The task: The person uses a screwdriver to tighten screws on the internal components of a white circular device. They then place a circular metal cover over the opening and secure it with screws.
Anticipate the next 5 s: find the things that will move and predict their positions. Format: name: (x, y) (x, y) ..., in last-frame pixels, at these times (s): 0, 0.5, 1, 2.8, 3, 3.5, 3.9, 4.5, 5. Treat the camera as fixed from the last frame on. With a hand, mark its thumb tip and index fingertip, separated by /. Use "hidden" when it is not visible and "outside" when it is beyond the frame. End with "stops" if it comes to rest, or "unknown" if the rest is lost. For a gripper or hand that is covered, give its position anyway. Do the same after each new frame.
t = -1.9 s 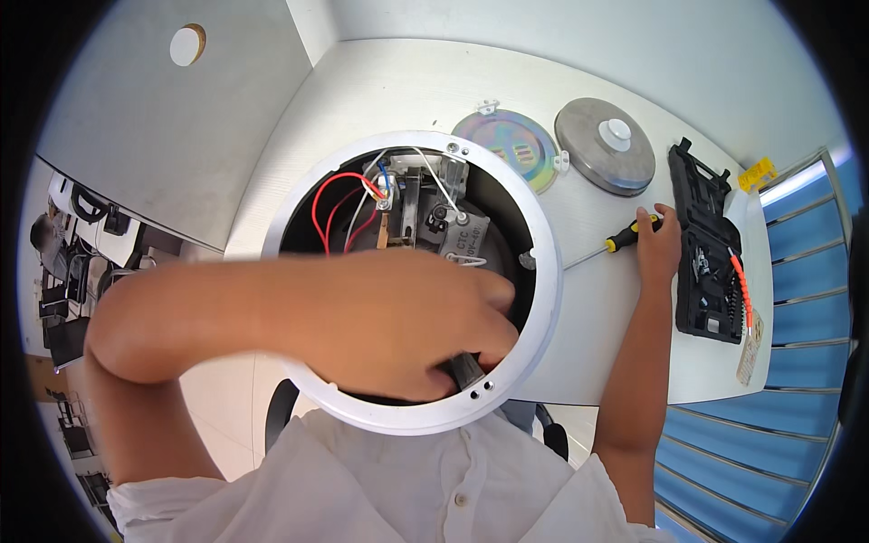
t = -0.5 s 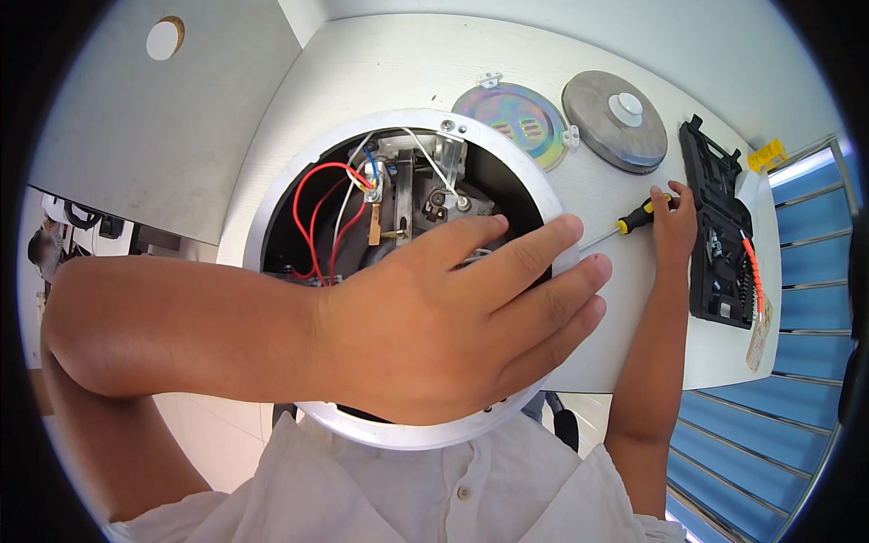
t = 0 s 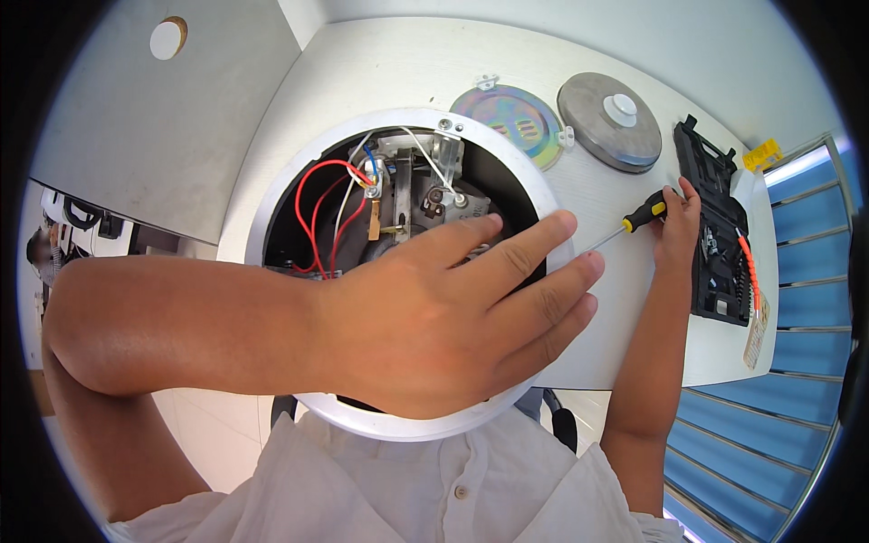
left hand: (524, 321)/(560, 296) (452, 382)/(482, 347) (525, 366)/(424, 378) (568, 366)/(454, 370) (572, 359)/(476, 364) (609, 307)/(488, 350) (579, 334)/(482, 343) (569, 342)/(492, 352) (575, 334)/(495, 348)

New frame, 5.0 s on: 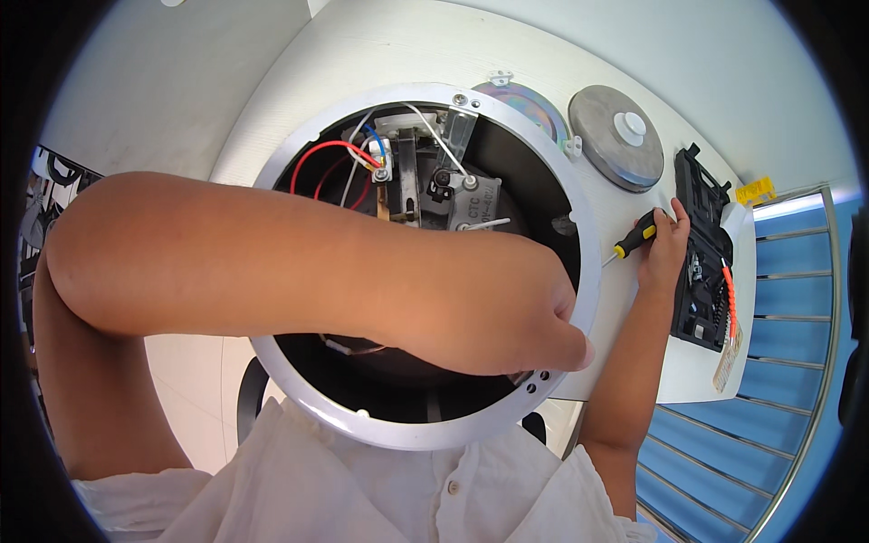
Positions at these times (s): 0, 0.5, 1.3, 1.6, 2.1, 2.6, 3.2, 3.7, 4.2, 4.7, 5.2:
black and yellow screwdriver: (623, 248) (623, 248) (626, 251) (636, 248) (750, 300) (759, 363) (748, 487) (786, 425) (759, 500) (771, 476) (782, 468)
small silver screw: hidden hidden hidden hidden (602, 381) (589, 375) (563, 364) (555, 378) (516, 436) (522, 430) (491, 476)
left hand: (580, 354)/(496, 361) (604, 344)/(504, 355) (601, 358)/(515, 373) (583, 367)/(506, 374) (581, 361)/(516, 370) (599, 340)/(531, 369) (602, 343)/(533, 357) (606, 342)/(538, 353) (602, 341)/(542, 351) stops
right hand: (658, 209)/(670, 200) (658, 208)/(669, 199) (660, 212)/(672, 203) (679, 216)/(689, 213) (815, 256)/(804, 237) unknown

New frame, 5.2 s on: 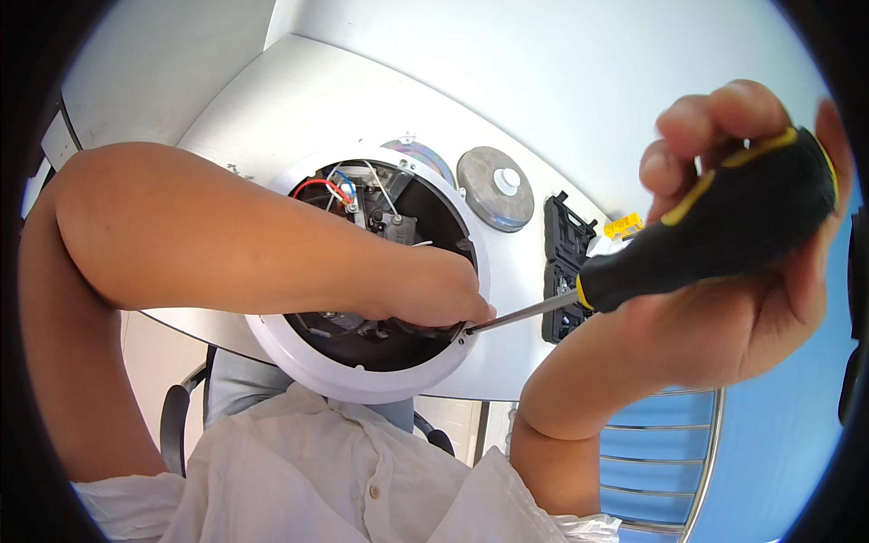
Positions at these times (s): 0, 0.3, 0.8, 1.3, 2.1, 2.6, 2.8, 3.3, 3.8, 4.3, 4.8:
black and yellow screwdriver: (604, 285) (612, 314) (611, 331) (623, 296) (636, 323) (620, 326) (616, 280) (613, 295) (621, 291) (618, 284) (610, 302)
small silver screw: (464, 331) (459, 334) (467, 343) (476, 348) (479, 361) (472, 351) (472, 351) (472, 351) (470, 342) (469, 349) (463, 350)
right hand: (824, 260)/(810, 121) (790, 356)/(809, 285) unknown

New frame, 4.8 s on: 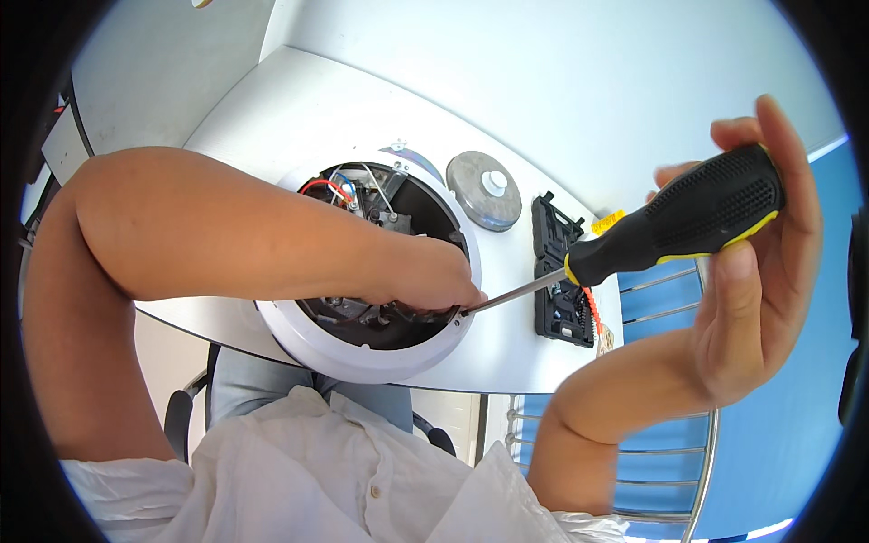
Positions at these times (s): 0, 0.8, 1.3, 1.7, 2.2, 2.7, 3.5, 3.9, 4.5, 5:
black and yellow screwdriver: (584, 265) (592, 253) (600, 278) (593, 265) (596, 275) (602, 268) (603, 286) (611, 287) (630, 279) (649, 300)
small silver screw: (462, 312) (464, 307) (472, 313) (473, 311) (483, 310) (496, 310) (503, 314) (473, 308) (475, 317) (495, 328)
left hand: (482, 307)/(445, 318) (486, 305)/(449, 320) (483, 305)/(446, 318) (486, 307)/(449, 317) (484, 309)/(446, 318) (483, 308)/(448, 319) (484, 307)/(455, 315) (486, 306)/(448, 319) (515, 285)/(454, 317) (505, 278)/(445, 305)
right hand: (738, 229)/(750, 112) (709, 180)/(710, 135) (724, 222)/(721, 154) (724, 202)/(720, 125) (728, 221)/(736, 141) (725, 203)/(730, 137) (759, 307)/(779, 137) (757, 268)/(748, 185) (776, 248)/(756, 195) (778, 291)/(767, 237)

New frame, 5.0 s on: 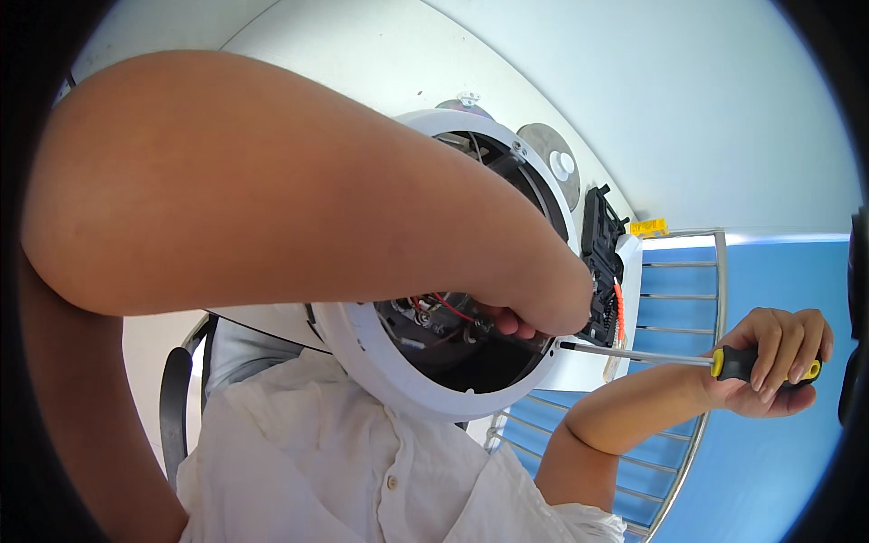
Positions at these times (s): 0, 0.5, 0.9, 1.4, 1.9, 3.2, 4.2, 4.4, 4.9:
black and yellow screwdriver: (713, 362) (717, 345) (717, 367) (688, 364) (684, 374) (688, 354) (736, 368) (742, 333) (752, 354)
white round cooker body with exposed wiring: (452, 265) (450, 265) (456, 267) (476, 268) (445, 264) (447, 265) (445, 261) (445, 259) (452, 263)
small silver screw: (558, 345) (555, 338) (561, 350) (531, 351) (509, 367) (540, 336) (672, 374) (678, 374) (684, 383)
left hand: (596, 308)/(531, 329) (585, 312)/(524, 328) (576, 319)/(523, 331) (583, 315)/(502, 333) (563, 329)/(505, 348) (560, 319)/(514, 337) (554, 314)/(518, 328) (554, 313)/(518, 327) (556, 316)/(528, 332)
right hand: (810, 405)/(820, 352) (826, 376)/(830, 329) (810, 401)/(816, 360) (774, 380)/(770, 357) (770, 368)/(770, 344) (794, 365)/(810, 321) unknown

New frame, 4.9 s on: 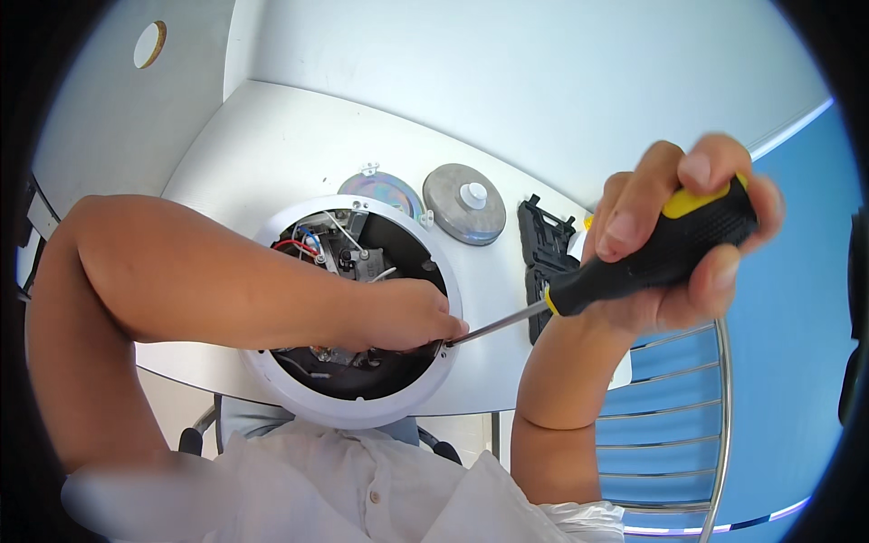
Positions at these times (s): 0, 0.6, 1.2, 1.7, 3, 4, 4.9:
black and yellow screwdriver: (566, 293) (554, 315) (557, 314) (556, 320) (547, 312) (587, 333) (571, 335)
white round cooker body with exposed wiring: (353, 310) (353, 304) (352, 304) (353, 304) (346, 314) (353, 341) (360, 326)
small silver screw: (447, 345) (441, 370) (439, 359) (433, 366) (438, 401) (466, 415) (501, 427)
left hand: (464, 330)/(438, 352) (459, 324)/(436, 340) (462, 323)/(438, 341) (463, 320)/(434, 345) (374, 425)/(392, 384) (368, 422)/(396, 388) (379, 418)/(386, 391)
right hand: (714, 251)/(738, 147) (623, 260)/(666, 129) (650, 269)/(671, 189) (653, 292)/(695, 197) (643, 245)/(643, 131) (742, 250)/(727, 119) (737, 163)/(709, 101)

